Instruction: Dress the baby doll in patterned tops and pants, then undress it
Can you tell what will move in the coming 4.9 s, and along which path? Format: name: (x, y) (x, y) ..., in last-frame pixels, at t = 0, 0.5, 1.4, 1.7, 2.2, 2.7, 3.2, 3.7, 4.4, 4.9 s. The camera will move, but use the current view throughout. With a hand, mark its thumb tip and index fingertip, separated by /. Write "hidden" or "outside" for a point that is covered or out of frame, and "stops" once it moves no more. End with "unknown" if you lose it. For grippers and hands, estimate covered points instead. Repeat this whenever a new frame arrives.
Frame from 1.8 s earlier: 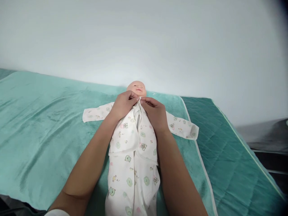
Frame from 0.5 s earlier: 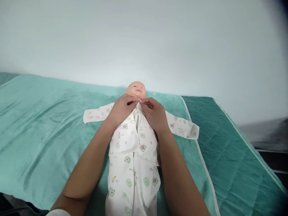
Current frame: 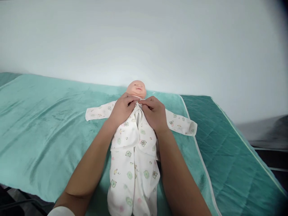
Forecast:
left hand: (135, 102)/(142, 101) (132, 114)/(136, 111) (137, 111)/(136, 112) (137, 111)/(137, 113) (138, 111)/(139, 114) (139, 112)/(139, 116) (136, 114)/(136, 116) (137, 127)/(137, 128) (138, 123)/(137, 125) (136, 123)/(136, 125)
right hand: (145, 105)/(137, 104) (144, 120)/(143, 118) (142, 112)/(142, 112) (142, 111)/(141, 111) (142, 115)/(141, 111) (137, 119)/(140, 113) (136, 122)/(141, 114) (140, 128)/(146, 136) (143, 123)/(143, 130) (140, 123)/(140, 131)

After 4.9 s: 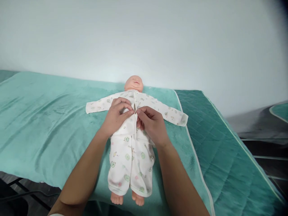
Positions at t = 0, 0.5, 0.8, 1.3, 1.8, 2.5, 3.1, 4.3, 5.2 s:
left hand: (133, 111)/(133, 112) (136, 110)/(133, 114) (134, 110)/(133, 114) (135, 111)/(134, 114) (136, 114)/(135, 114) (134, 114)/(135, 113) (134, 115)/(134, 117) (136, 114)/(134, 114) (124, 103)/(128, 97)
right hand: (137, 109)/(137, 118) (138, 110)/(138, 117) (137, 111)/(137, 117) (137, 110)/(138, 114) (136, 110)/(138, 114) (137, 112)/(138, 117) (136, 114)/(137, 116) (138, 113)/(138, 118) (144, 107)/(142, 99)

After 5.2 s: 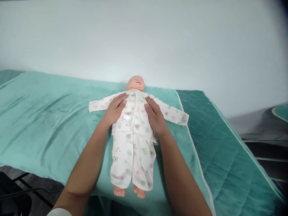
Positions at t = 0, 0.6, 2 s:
left hand: (126, 101)/(130, 96) (100, 114)/(97, 105) (106, 192)/(109, 194)
right hand: (146, 105)/(144, 98) (169, 122)/(175, 113) (151, 208)/(146, 208)

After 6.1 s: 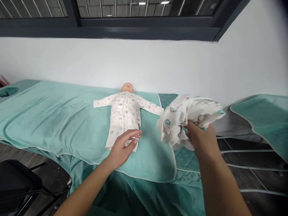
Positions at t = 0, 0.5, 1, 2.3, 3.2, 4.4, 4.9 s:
white garment with teal print: (187, 119) (172, 127) stops
left hand: (137, 139)/(143, 132) (122, 117)/(126, 117) (124, 92)/(127, 91) (125, 94)/(129, 94) (125, 98)/(130, 96) (125, 98)/(128, 96) (128, 100)/(129, 99)
right hand: (180, 118)/(183, 109) (163, 125)/(172, 111) (130, 93)/(129, 90) (131, 94)/(129, 95) (130, 98)/(128, 96) (130, 98)/(127, 96) (132, 97)/(130, 98)

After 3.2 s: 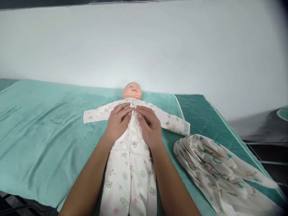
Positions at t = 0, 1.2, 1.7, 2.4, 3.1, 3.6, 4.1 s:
white patterned baby top: (132, 128) (132, 128) (132, 128) (132, 128) (132, 128) (132, 128) (154, 123)
left hand: (130, 113)/(136, 109) (129, 113)/(134, 110) (134, 118)/(137, 116) (133, 127)/(129, 128) (131, 126)/(130, 128) (134, 127)/(133, 126) (90, 102)/(90, 104)
right hand: (139, 115)/(134, 112) (138, 116)/(133, 112) (141, 115)/(139, 115) (134, 122)/(133, 128) (133, 124)/(132, 128) (130, 126)/(134, 128) (182, 110)/(180, 108)

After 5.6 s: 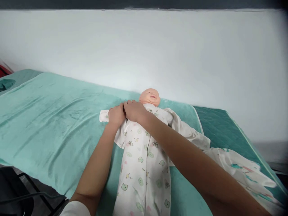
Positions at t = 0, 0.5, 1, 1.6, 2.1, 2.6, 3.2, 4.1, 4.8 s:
baby doll: (147, 144) (150, 144) (154, 146) (150, 145) (150, 145) (150, 145) (142, 138) (139, 138) (137, 138)
white patterned baby top: (121, 130) (123, 130) (125, 130) (177, 143) (174, 143) (172, 142) (171, 136) stops
left hand: (123, 110)/(124, 108) (119, 108)/(122, 105) (118, 111)/(121, 108) (126, 111)/(127, 109) (135, 113)/(135, 105) (180, 129)/(178, 128) (168, 119)/(169, 116) (169, 117)/(172, 114) (165, 114)/(168, 113)
right hand: (127, 112)/(125, 109) (134, 113)/(133, 110) (140, 109)/(141, 107) (171, 120)/(168, 113) (183, 127)/(181, 118) (183, 127)/(183, 122) (188, 128)/(185, 122) (193, 126)/(193, 125) (194, 126)/(198, 123)

